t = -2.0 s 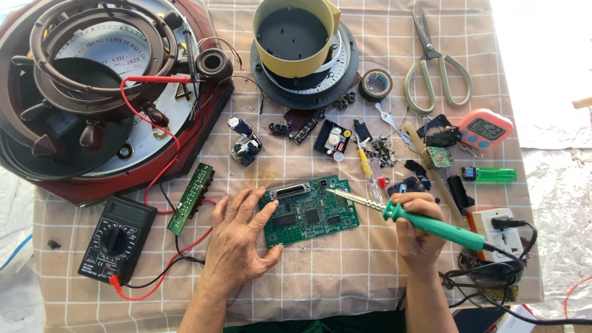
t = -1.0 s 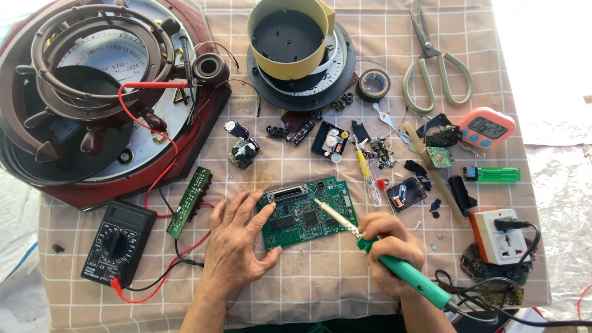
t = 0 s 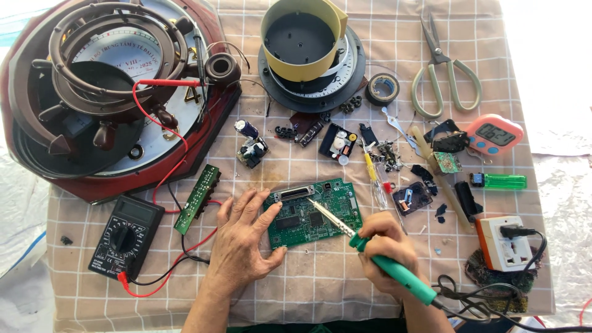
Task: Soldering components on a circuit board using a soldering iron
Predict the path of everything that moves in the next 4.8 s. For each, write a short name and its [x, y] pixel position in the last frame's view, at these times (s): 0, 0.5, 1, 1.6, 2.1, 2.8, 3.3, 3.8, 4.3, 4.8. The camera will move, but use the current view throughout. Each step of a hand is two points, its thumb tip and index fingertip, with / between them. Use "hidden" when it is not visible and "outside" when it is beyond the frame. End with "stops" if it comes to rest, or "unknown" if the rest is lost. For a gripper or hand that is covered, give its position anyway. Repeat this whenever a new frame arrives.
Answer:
green-handled soldering iron: [368, 250] [374, 243] [380, 241] [379, 254] [375, 264] [376, 265] [359, 263] [349, 266] [348, 268] [348, 242]
left hand: [283, 249]/[279, 206] [283, 249]/[279, 206] [282, 249]/[278, 207] [281, 249]/[277, 203] [280, 249]/[278, 204] [282, 248]/[278, 203] [281, 248]/[277, 204] [281, 247]/[277, 204] [282, 248]/[274, 201] [283, 249]/[264, 198]
right hand: [362, 248]/[366, 256] [366, 246]/[371, 248] [374, 242]/[380, 244] [371, 258]/[377, 258] [370, 266]/[374, 266] [369, 267]/[374, 268] [351, 269]/[356, 267] [342, 274]/[348, 270] [343, 273]/[346, 274] [364, 259]/[354, 245]

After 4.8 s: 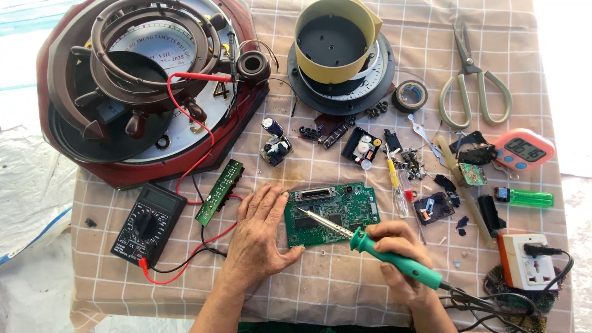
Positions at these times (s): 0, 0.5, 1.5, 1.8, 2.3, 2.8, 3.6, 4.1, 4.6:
green-handled soldering iron: [370, 246] [370, 244] [368, 248] [353, 250] [368, 253] [385, 253] [391, 256] [394, 259] [415, 263]
right hand: [386, 264]/[376, 250] [383, 260]/[379, 253] [376, 268]/[375, 271] [361, 269]/[358, 268] [376, 264]/[374, 270] [392, 265]/[392, 268] [396, 266]/[395, 270] [399, 272]/[400, 273] [417, 277]/[419, 278]

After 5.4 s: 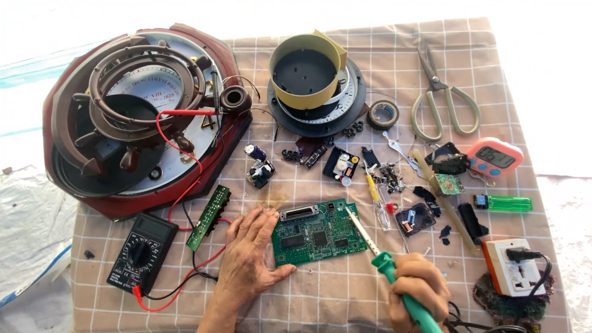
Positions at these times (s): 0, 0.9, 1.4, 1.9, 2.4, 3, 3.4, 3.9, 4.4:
green-handled soldering iron: [391, 273] [401, 283] [403, 268] [405, 262] [406, 259] [405, 260] [381, 252] [370, 261] [373, 267]
right hand: [387, 290]/[391, 287] [415, 295]/[416, 294] [421, 274]/[422, 274] [422, 262]/[423, 262] [422, 258]/[423, 258] [422, 262]/[424, 262] [405, 269]/[399, 258] [382, 275]/[382, 275] [394, 280]/[390, 278]

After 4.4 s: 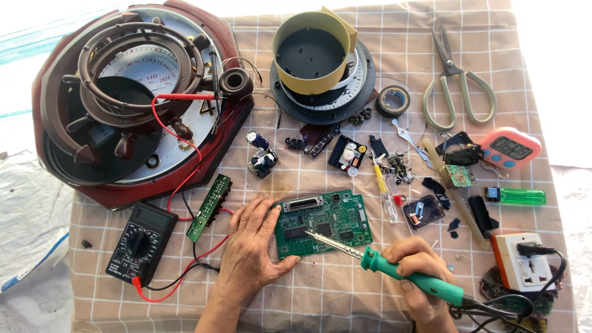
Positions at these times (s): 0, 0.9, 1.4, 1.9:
green-handled soldering iron: [382, 265] [370, 250] [362, 242] [394, 249]
right hand: [404, 279]/[400, 276] [391, 263]/[383, 256] [384, 250]/[377, 243] [420, 252]/[412, 248]

